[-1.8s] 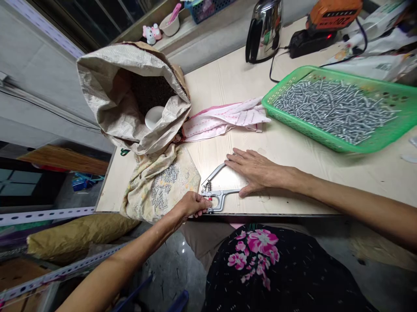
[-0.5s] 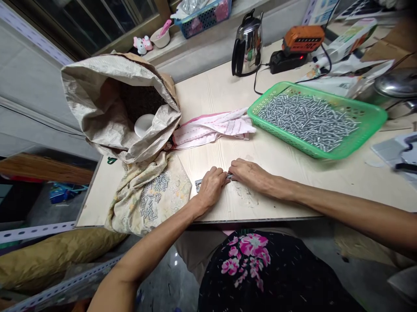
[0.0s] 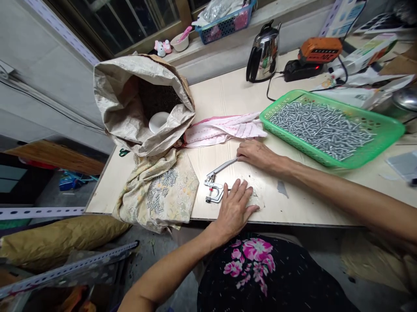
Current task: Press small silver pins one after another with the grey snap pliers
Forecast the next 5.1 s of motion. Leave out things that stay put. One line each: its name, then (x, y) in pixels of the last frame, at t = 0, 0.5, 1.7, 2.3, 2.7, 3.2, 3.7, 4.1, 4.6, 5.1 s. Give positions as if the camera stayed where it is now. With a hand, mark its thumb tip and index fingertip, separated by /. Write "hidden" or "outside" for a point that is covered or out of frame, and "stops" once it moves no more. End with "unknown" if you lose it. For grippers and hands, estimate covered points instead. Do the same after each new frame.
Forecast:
grey snap pliers: (218, 183) (217, 177) (219, 183) (219, 184) (219, 185) (223, 183) (229, 184) (221, 179) (212, 191) (211, 197)
left hand: (258, 208)/(256, 190) (212, 204)/(214, 204) (211, 191)/(208, 195) (213, 196)/(208, 201) (214, 196)/(208, 202) (225, 194)/(222, 180) (234, 189)/(234, 182) (234, 193)/(236, 181) (251, 220)/(250, 199) (171, 183)/(172, 182)
right hand: (240, 158)/(240, 159) (212, 194)/(210, 197) (237, 187)/(236, 193) (236, 188)/(236, 193) (233, 193)/(226, 164) (234, 193)/(227, 172) (238, 187)/(239, 184) (237, 188)/(236, 175) (216, 183)/(216, 183) (202, 183)/(202, 185)

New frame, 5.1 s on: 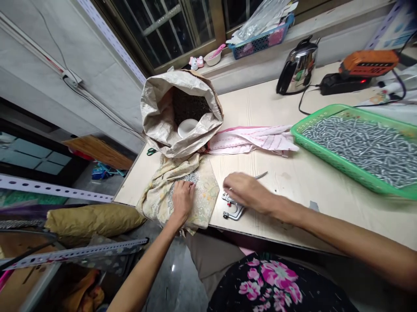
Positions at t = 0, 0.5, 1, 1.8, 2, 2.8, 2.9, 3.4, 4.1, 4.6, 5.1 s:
grey snap pliers: (235, 205) (241, 200) (239, 198) (241, 197) (241, 199) (240, 199) (241, 198) (251, 196) (240, 190) (233, 198) (234, 202)
small silver pin: hidden hidden (211, 191) (229, 209) (228, 209) (228, 210) (228, 210) hidden hidden hidden hidden
left hand: (193, 185)/(193, 184) (195, 178)/(196, 183) (212, 189)/(211, 193) (231, 207)/(226, 213) (231, 207)/(226, 213) (231, 207)/(224, 213) (230, 208)/(224, 215) (255, 207)/(258, 189) (261, 208)/(265, 193) (279, 233)/(274, 209) (191, 188)/(192, 188)
right hand: (226, 189)/(226, 192) (295, 181)/(287, 174) (253, 205)/(254, 209) (254, 204)/(254, 210) (252, 208)/(253, 204) (262, 208)/(250, 183) (262, 207)/(251, 185) (263, 210)/(262, 192) (262, 199)/(263, 185) (241, 189)/(240, 188) (225, 187)/(223, 188)

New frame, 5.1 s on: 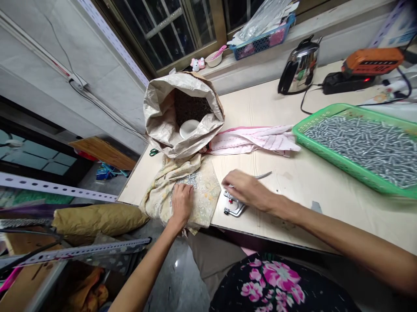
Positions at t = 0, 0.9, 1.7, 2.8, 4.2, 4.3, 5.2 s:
grey snap pliers: (235, 202) (248, 192) (235, 201) (243, 197) (243, 203) (243, 203) (259, 202)
small silver pin: hidden (199, 187) (199, 197) (231, 209) (233, 217) (233, 218) hidden
left hand: (192, 188)/(194, 188) (201, 187)/(198, 187) (204, 200)/(201, 198) (237, 208)/(228, 212) (243, 220)/(231, 222) (243, 220)/(231, 222) (261, 216)/(263, 193)
right hand: (226, 187)/(224, 188) (204, 189)/(204, 185) (231, 195)/(233, 195) (262, 203)/(262, 211) (260, 218)/(249, 184) (260, 217)/(250, 185) (272, 217)/(268, 200)

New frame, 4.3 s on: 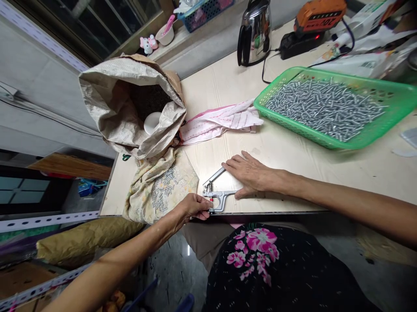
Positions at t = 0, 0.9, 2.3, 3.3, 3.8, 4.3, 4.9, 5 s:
grey snap pliers: (218, 189) (232, 184) (218, 188) (223, 168) (221, 169) (220, 170) stops
left hand: (219, 205)/(211, 208) (236, 196)/(234, 175) (212, 195)/(205, 203) (259, 101)/(254, 91) (171, 160)/(173, 161) (180, 182)/(181, 184) (209, 184)/(209, 188) (210, 183)/(210, 186)
right hand: (235, 198)/(223, 170) (245, 194)/(240, 180) (232, 192)/(235, 193) (240, 167)/(235, 170) (239, 168)/(237, 174) (235, 169)/(237, 172) (236, 171)/(238, 177) (237, 171)/(238, 177)

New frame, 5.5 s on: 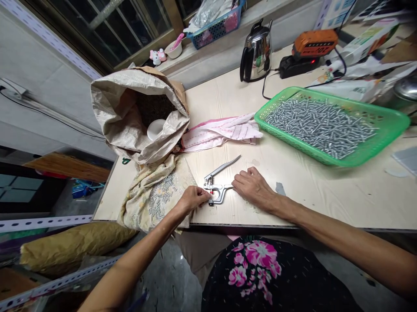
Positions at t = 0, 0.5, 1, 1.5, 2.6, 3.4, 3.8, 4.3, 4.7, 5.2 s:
left hand: (214, 195)/(207, 203) (217, 200)/(206, 206) (217, 199)/(208, 206) (214, 199)/(208, 207) (229, 188)/(227, 175) (203, 199)/(202, 207) (224, 142)/(223, 119) (170, 187)/(173, 187) (171, 191)/(176, 191) (170, 192)/(173, 195)
right hand: (238, 181)/(238, 187) (237, 182)/(238, 188) (235, 193)/(225, 166) (235, 189)/(232, 175) (239, 191)/(234, 173) (232, 189)/(234, 193) (232, 187)/(232, 191) (232, 191)/(234, 194) (232, 190)/(234, 194) (230, 188)/(232, 191)

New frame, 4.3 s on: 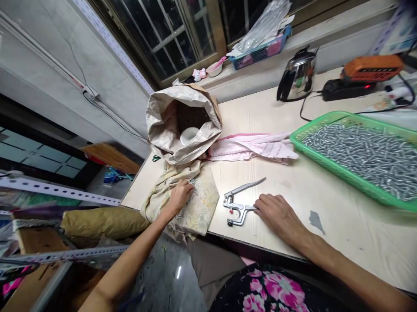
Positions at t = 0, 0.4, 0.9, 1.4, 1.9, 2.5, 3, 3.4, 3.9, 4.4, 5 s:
small silver pin: hidden hidden hidden (199, 199) (193, 203) (198, 202) (230, 215) (231, 215) (231, 216) (232, 220) (232, 220)
left hand: (194, 189)/(195, 190) (193, 193)/(197, 194) (193, 194)/(194, 197) (202, 201)/(203, 206) (195, 205)/(194, 210) (199, 203)/(199, 201) (232, 213)/(227, 217) (235, 214)/(228, 219) (234, 216)/(226, 221) (241, 221)/(224, 223) (240, 222)/(224, 223)
right hand: (257, 207)/(259, 211) (258, 206)/(259, 211) (256, 203)/(257, 207) (199, 196)/(202, 200) (194, 201)/(197, 207) (224, 193)/(222, 192) (260, 205)/(262, 212) (263, 206)/(263, 214) (264, 206)/(264, 215) (257, 211)/(259, 211) (261, 216)/(254, 194)

